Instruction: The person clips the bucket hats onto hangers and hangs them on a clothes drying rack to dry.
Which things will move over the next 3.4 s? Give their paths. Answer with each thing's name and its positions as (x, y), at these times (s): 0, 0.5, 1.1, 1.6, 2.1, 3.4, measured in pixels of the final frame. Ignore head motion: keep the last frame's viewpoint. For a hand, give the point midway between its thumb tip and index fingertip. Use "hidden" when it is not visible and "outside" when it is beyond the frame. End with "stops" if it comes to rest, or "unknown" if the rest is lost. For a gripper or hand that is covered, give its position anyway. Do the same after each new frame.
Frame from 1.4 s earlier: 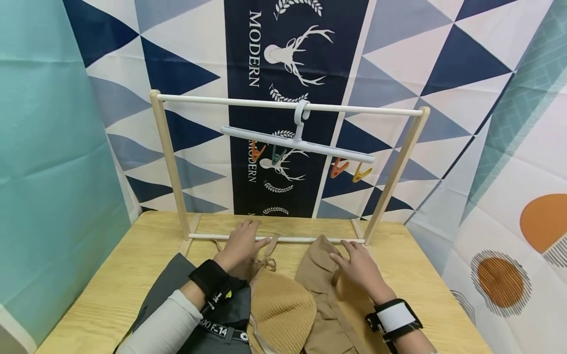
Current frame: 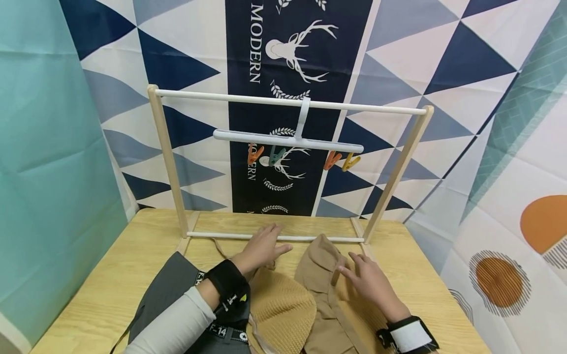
tan straw bucket hat with fabric brim: (338, 300) (338, 300) (338, 300) (338, 300) (338, 300) (350, 303)
left hand: (297, 235) (313, 243) (322, 252) (327, 261) (332, 275) (339, 296)
right hand: (354, 260) (361, 271) (367, 281) (369, 296) (373, 304) (374, 306)

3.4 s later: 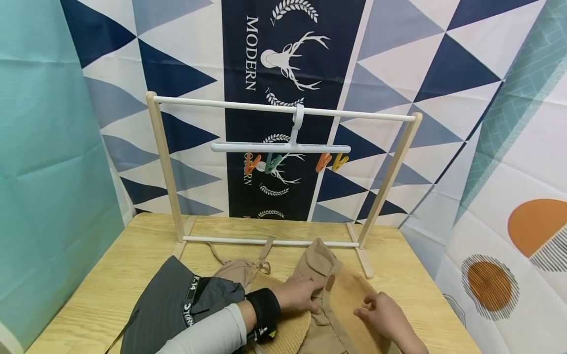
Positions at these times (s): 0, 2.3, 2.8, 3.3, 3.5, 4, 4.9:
left hand: (333, 299) (331, 305) (330, 304) (329, 304) (329, 305) (326, 302) (330, 276)

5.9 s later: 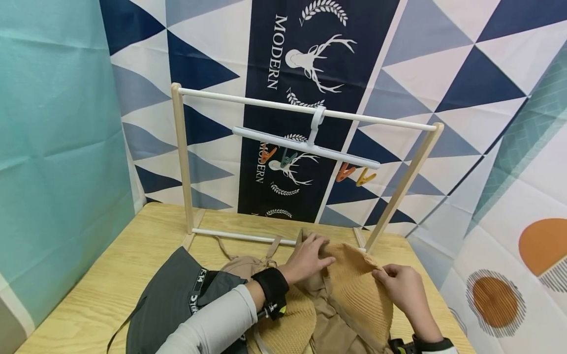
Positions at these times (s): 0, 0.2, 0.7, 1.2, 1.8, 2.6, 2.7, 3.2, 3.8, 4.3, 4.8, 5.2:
tan straw bucket hat with fabric brim: (346, 298) (343, 298) (343, 300) (343, 301) (343, 302) (343, 302) (343, 303) (343, 300) (345, 295) (346, 286) (347, 279) (345, 271)
left hand: (343, 249) (343, 247) (350, 245) (355, 244) (356, 250) (357, 251) (358, 250) (358, 246) (356, 238) (354, 230) (358, 226) (358, 219)
right hand: (386, 275) (381, 271) (378, 272) (376, 271) (377, 272) (378, 273) (377, 273) (375, 269) (380, 255) (385, 236) (386, 218) (381, 204)

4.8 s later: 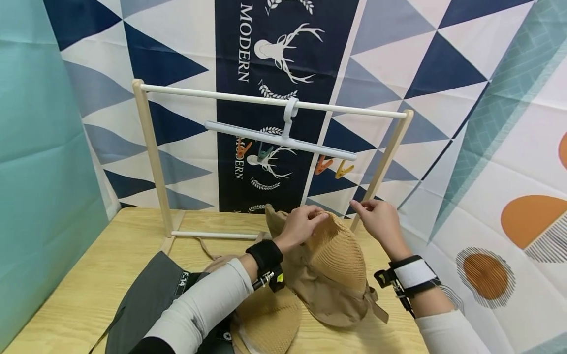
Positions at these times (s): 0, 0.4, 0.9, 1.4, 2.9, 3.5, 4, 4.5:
tan straw bucket hat with fabric brim: (330, 268) (326, 260) (325, 248) (321, 237) (311, 240) (320, 241) (325, 243) (327, 244)
left hand: (338, 216) (337, 209) (338, 200) (332, 190) (326, 190) (332, 192) stops
right hand: (364, 206) (358, 192) (358, 175) (355, 176) (351, 169) (348, 174) stops

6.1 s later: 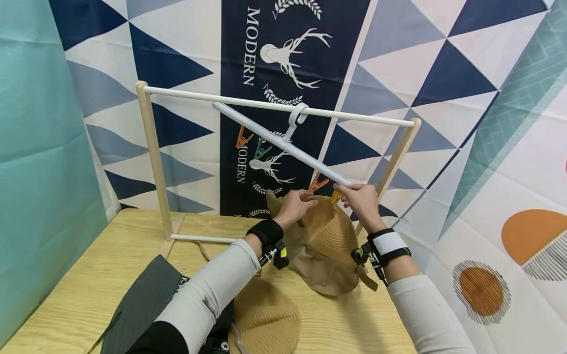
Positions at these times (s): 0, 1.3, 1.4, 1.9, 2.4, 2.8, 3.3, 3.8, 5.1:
left hand: (325, 197) (316, 205) (315, 205) (313, 206) (307, 211) (304, 213) (298, 209) (293, 212) (287, 236)
right hand: (344, 189) (349, 192) (349, 193) (350, 200) (352, 210) (350, 212) (345, 218) (338, 227) (314, 266)

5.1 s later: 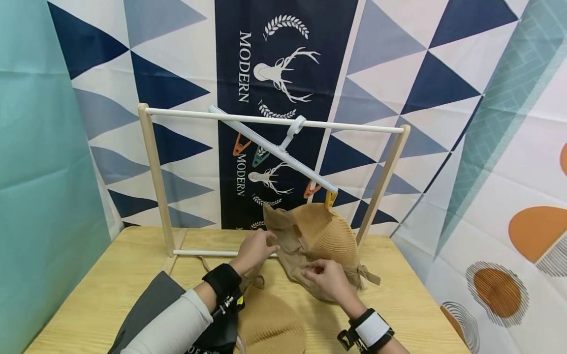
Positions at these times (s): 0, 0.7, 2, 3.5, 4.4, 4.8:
left hand: (287, 244) (284, 256) (275, 286) (271, 303) stops
right hand: (314, 272) (307, 292) (301, 318) (299, 325) stops

